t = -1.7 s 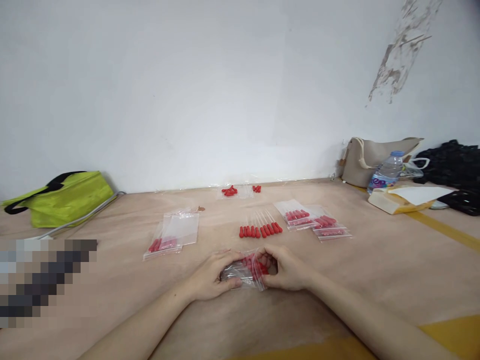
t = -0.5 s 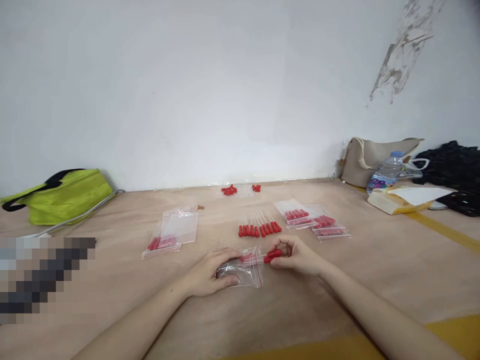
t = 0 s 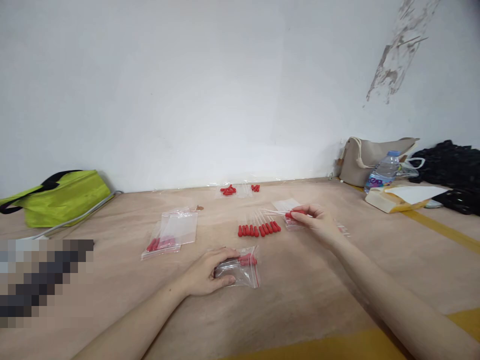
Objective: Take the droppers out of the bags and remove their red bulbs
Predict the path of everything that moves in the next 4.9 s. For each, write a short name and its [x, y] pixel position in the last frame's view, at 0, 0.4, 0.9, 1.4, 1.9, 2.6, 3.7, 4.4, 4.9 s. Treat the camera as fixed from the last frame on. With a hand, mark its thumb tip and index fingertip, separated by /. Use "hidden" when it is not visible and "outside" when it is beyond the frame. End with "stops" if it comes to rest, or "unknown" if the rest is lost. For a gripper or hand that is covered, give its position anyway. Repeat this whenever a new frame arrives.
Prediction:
clear zip bag: [238, 269] [236, 270] [237, 270] [237, 269] [239, 270] [239, 270] [222, 277] [178, 226] [178, 226]
clear zip bag: [162, 239] [162, 239] [162, 239] [162, 239] [162, 239] [162, 239] [162, 239] [149, 238] [141, 237]
bunch of red-bulb droppers: [294, 213] [270, 222] [268, 225] [268, 225] [268, 225] hidden hidden hidden hidden
bunch of red-bulb droppers: [247, 260] [247, 260] [247, 260] [247, 260] [251, 263] [290, 219] [263, 231] [260, 228] [260, 228]
left hand: [233, 280]/[241, 255] [234, 281]/[242, 256] [234, 281]/[241, 256] [235, 281]/[242, 257] [233, 287]/[244, 258] [231, 292]/[243, 260] [217, 268]/[212, 268] unknown
right hand: [293, 214]/[293, 212] [267, 221]/[263, 219] [263, 226]/[265, 220] [260, 262]/[256, 261] [254, 268]/[256, 260] [292, 223]/[289, 220] [269, 240]/[264, 238] [270, 242]/[263, 240] [269, 243]/[263, 242]

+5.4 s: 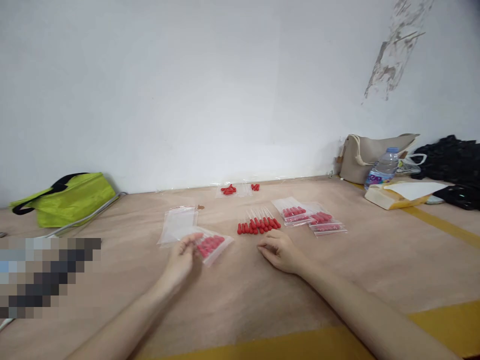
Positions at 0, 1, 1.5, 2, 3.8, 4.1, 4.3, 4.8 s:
clear zip bag: [205, 245] [228, 263] [228, 266] [228, 266] [229, 272] [224, 265] [228, 265] [236, 261]
left hand: [196, 241]/[202, 234] [236, 252]/[247, 246] [243, 249]/[244, 255] [242, 248]/[246, 253] [246, 255]/[242, 259] [236, 242]/[239, 247] [235, 244]/[244, 241] [232, 269]/[235, 246]
right hand: [263, 247]/[259, 249] [252, 257]/[249, 257] [251, 258]/[250, 260] [250, 259]/[250, 263] [249, 257]/[253, 265] [252, 256]/[252, 261] [257, 257]/[255, 260] [247, 260]/[243, 252]

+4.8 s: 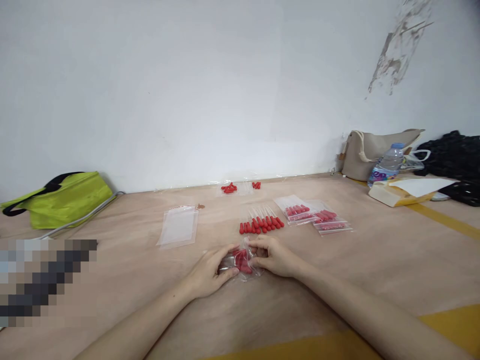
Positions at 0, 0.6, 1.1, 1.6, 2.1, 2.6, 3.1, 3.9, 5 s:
clear zip bag: [239, 262] [239, 262] [241, 264] [242, 262] [241, 261] [241, 262] [235, 267] [235, 267] [256, 300]
bunch of red-bulb droppers: [241, 257] [241, 256] [253, 249] [257, 253] [263, 250] [290, 205] [250, 222] stops
left hand: [236, 271]/[238, 247] [236, 271]/[240, 248] [236, 271]/[239, 248] [236, 270]/[239, 249] [236, 270]/[240, 249] [232, 259]/[236, 244] [247, 232]/[240, 211] [242, 231]/[239, 215] [244, 268]/[247, 258]
right hand: [251, 261]/[246, 253] [245, 263]/[242, 260] [253, 252]/[255, 253] [255, 252]/[259, 247] [262, 256]/[264, 245] [294, 203]/[294, 201] [251, 217]/[244, 213] [265, 232]/[263, 234] [262, 278]/[263, 270]

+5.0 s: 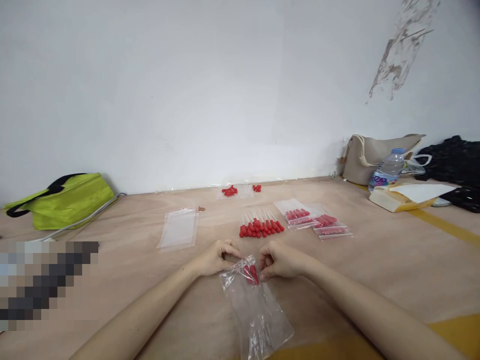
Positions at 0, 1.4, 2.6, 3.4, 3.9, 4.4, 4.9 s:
clear zip bag: [255, 305] [256, 276] [259, 274] [259, 276] [256, 275] [171, 235] [172, 236]
bunch of red-bulb droppers: [251, 274] [228, 258] [232, 226] [237, 231] stops
single red-bulb dropper: hidden hidden hidden [208, 222] [208, 222] [208, 222] [217, 212]
left hand: [243, 273]/[247, 262] [228, 264]/[228, 250] [234, 233]/[238, 231] [229, 256]/[235, 248] [231, 259]/[226, 266] [170, 214]/[172, 215] [217, 221]/[220, 214]
right hand: [262, 283]/[263, 274] [262, 252]/[261, 254] [261, 255]/[261, 256] [255, 280]/[247, 261] [255, 282]/[246, 260] [255, 278]/[248, 265] [255, 278]/[249, 265]

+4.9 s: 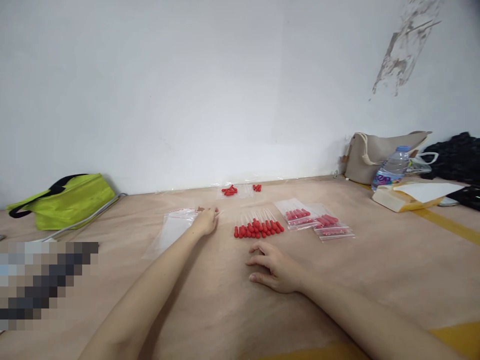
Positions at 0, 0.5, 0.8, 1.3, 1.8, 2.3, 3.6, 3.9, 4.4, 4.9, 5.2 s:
clear zip bag: [296, 213] [296, 213] [296, 213] [295, 214] [261, 241] [232, 299] [247, 306] [249, 309] [248, 311] [249, 284] [250, 276]
single red-bulb dropper: [216, 213] [227, 225] [230, 233] stops
left hand: [217, 221]/[219, 214] [232, 222]/[231, 225] [230, 226]/[231, 229] [226, 224]/[229, 228] [217, 228]/[221, 229] [241, 252]/[242, 255] unknown
right hand: [253, 279]/[247, 267] [253, 273]/[248, 265] [299, 221]/[294, 212] [302, 215]/[299, 219] [280, 218]/[283, 222] [242, 256]/[241, 254] [244, 258]/[241, 264] [244, 260]/[242, 266] [243, 265]/[243, 268] [267, 278]/[270, 276] [267, 254]/[266, 256]

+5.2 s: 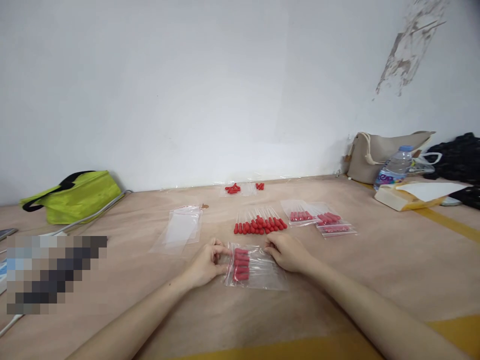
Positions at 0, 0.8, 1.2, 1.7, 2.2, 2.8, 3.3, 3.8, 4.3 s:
bunch of red-bulb droppers: [241, 272] [245, 267] [246, 268] [245, 265] [245, 262] [242, 265] [240, 263] [220, 253] [189, 213]
left hand: [235, 268]/[236, 258] [240, 263]/[245, 255] [243, 266]/[247, 250] [243, 271]/[247, 264] [243, 272]/[246, 257] [240, 272]/[250, 252] [241, 268]/[250, 254] [225, 254]/[224, 252] [195, 217]/[194, 213]
right hand: [270, 248]/[269, 251] [268, 268]/[265, 255] [274, 279]/[265, 255] [271, 274]/[266, 254] [272, 272]/[267, 253] [272, 269]/[266, 254] stops

